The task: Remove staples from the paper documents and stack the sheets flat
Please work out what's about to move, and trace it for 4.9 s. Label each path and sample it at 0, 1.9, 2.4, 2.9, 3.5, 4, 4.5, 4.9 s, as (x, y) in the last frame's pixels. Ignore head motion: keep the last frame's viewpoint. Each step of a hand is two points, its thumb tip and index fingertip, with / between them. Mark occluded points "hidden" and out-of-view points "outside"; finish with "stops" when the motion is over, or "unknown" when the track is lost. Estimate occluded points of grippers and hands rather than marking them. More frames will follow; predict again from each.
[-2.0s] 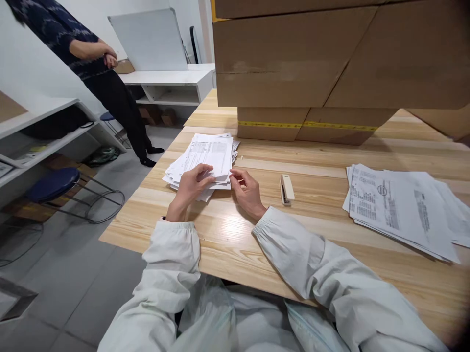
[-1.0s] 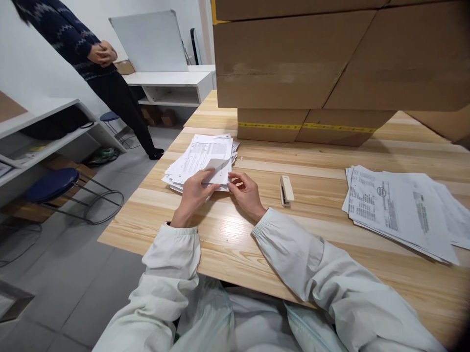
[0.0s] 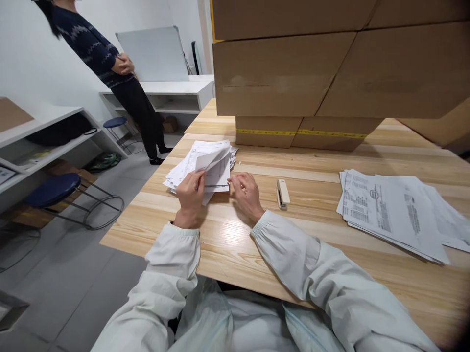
white printed sheets with tables: (209, 163) (287, 215) (292, 222) (320, 210) (309, 210) (306, 209) (305, 214) (309, 265)
left hand: (207, 177)/(210, 177) (261, 196)/(270, 195) (279, 208)/(284, 209) (296, 209)/(292, 203) (292, 205)/(286, 201) (293, 208)/(284, 201) (289, 206)/(285, 207) (284, 234)/(275, 215)

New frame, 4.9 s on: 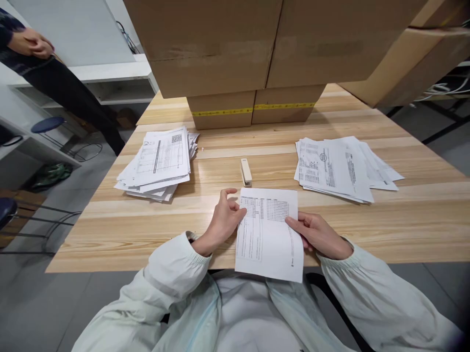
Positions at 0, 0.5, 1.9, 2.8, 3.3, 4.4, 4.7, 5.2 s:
white printed sheets with tables: (269, 233) (272, 223) (269, 233) (291, 243) (341, 171) (320, 171) stops
left hand: (246, 211)/(237, 194) (246, 206)/(241, 200) (248, 204)/(244, 198) (264, 214)/(253, 214) (246, 196)/(243, 191) (180, 179)/(175, 169) (180, 179)/(175, 168) (157, 172)/(154, 162)
right hand: (284, 217)/(289, 230) (285, 205)/(280, 201) (229, 160)/(229, 164) (329, 202)/(320, 224) (348, 166)/(346, 169) (192, 172)/(189, 174) (186, 174)/(187, 173) (186, 174)/(187, 173)

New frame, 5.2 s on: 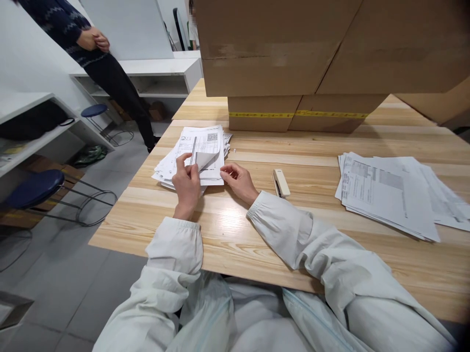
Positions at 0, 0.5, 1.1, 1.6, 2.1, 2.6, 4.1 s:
white printed sheets with QR code and dark stripe: (201, 153) (201, 152) (201, 151) (200, 151) (200, 151) (200, 151) (408, 213)
left hand: (195, 167)/(193, 157) (205, 169)/(197, 163) (208, 170)/(204, 164) (206, 171)/(204, 163) (199, 171)/(198, 167) (198, 171)/(201, 167) (288, 258)/(254, 205)
right hand: (221, 173)/(221, 172) (214, 165)/(214, 172) (219, 157)/(216, 172) (219, 158)/(218, 173) (216, 166)/(221, 175) (217, 164)/(223, 175) (410, 229)/(413, 207)

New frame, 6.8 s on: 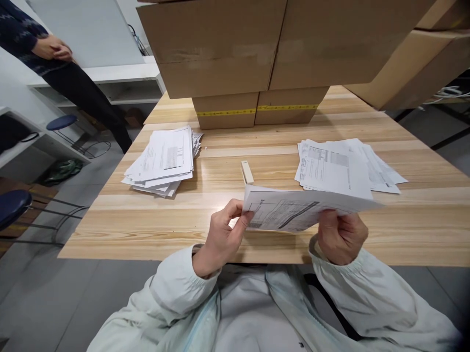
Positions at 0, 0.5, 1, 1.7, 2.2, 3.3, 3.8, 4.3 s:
white printed sheets with QR code and dark stripe: (297, 207) (287, 235) (282, 222) (281, 219) (275, 230) (273, 231) (297, 224) (338, 171)
left hand: (250, 214)/(252, 214) (268, 228)/(263, 225) (252, 209)/(252, 203) (249, 207)/(253, 200) (250, 206)/(253, 200) (254, 210)/(253, 205) (263, 211)/(265, 214) (179, 165)/(179, 157)
right hand: (317, 211)/(311, 205) (298, 211)/(299, 223) (288, 202)/(292, 213) (290, 165)/(291, 172) (231, 160)/(232, 168) (246, 161)/(244, 155) (306, 233)/(301, 237) (350, 168)/(356, 166)

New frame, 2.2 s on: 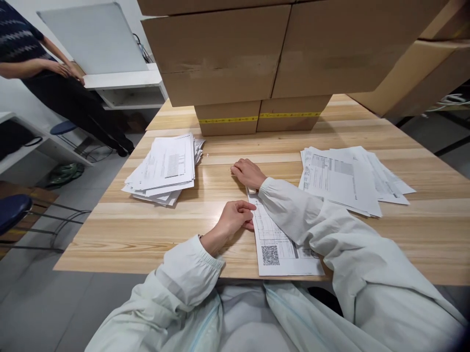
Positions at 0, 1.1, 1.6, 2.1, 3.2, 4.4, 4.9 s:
white printed sheets with QR code and dark stripe: (279, 242) (278, 244) (303, 237) (343, 179) (330, 183) stops
left hand: (253, 216)/(256, 210) (257, 221)/(256, 216) (267, 224)/(269, 228) (181, 174)/(181, 166) (182, 180)/(181, 171) (178, 172)/(181, 171) (174, 173)/(177, 177)
right hand: (233, 167)/(234, 175) (249, 170)/(247, 163) (312, 248)/(307, 250) (357, 177)/(362, 176) (192, 179)/(192, 176) (185, 166)/(190, 178) (183, 171)/(188, 174)

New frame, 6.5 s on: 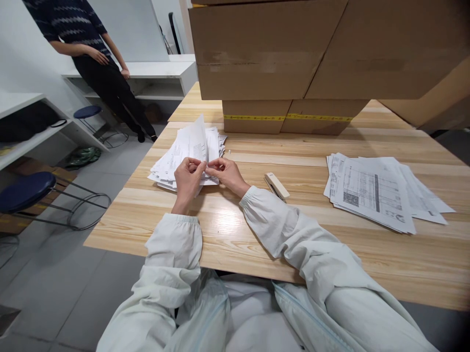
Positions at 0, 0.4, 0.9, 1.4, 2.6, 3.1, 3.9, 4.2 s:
left hand: (206, 163)/(201, 166) (206, 164)/(202, 165) (205, 164)/(203, 163) (202, 164)/(204, 162) (208, 167)/(208, 155) (198, 164)/(201, 154) (202, 168)/(206, 163) (201, 168)/(206, 163)
right hand: (205, 169)/(209, 168) (205, 169)/(209, 167) (205, 170)/(208, 168) (208, 164)/(210, 171) (212, 162)/(214, 172) (214, 162)/(219, 172) (206, 173)/(210, 169) (206, 175)/(209, 169)

